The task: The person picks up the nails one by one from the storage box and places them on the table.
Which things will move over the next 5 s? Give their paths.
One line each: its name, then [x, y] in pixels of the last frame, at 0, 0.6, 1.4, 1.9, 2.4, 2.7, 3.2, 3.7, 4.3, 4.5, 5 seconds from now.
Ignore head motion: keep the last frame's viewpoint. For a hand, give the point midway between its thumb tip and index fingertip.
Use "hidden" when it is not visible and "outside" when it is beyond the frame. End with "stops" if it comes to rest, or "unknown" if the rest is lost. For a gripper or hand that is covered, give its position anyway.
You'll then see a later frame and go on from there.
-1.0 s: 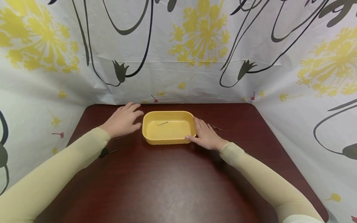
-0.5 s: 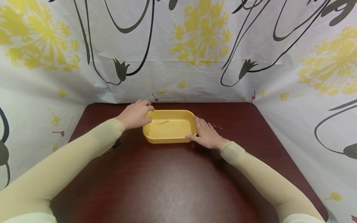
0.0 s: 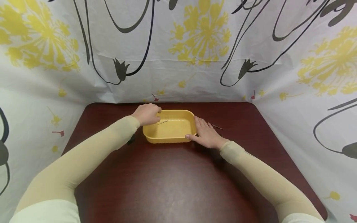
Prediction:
thin metal nail: [163, 123] [163, 123] [165, 122] [165, 123] [165, 123] [165, 124] [164, 122] [159, 121] [153, 120] [149, 121] [139, 122]
left hand: [164, 115] [163, 122] [163, 123] [163, 122] [164, 122] [163, 122] [162, 124] [158, 125] [150, 124] [146, 125] [136, 128]

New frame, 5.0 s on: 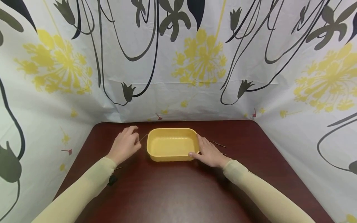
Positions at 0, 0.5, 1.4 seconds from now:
thin metal nail: [143, 138] [133, 147] [124, 167]
left hand: [140, 144] [130, 153] [120, 174]

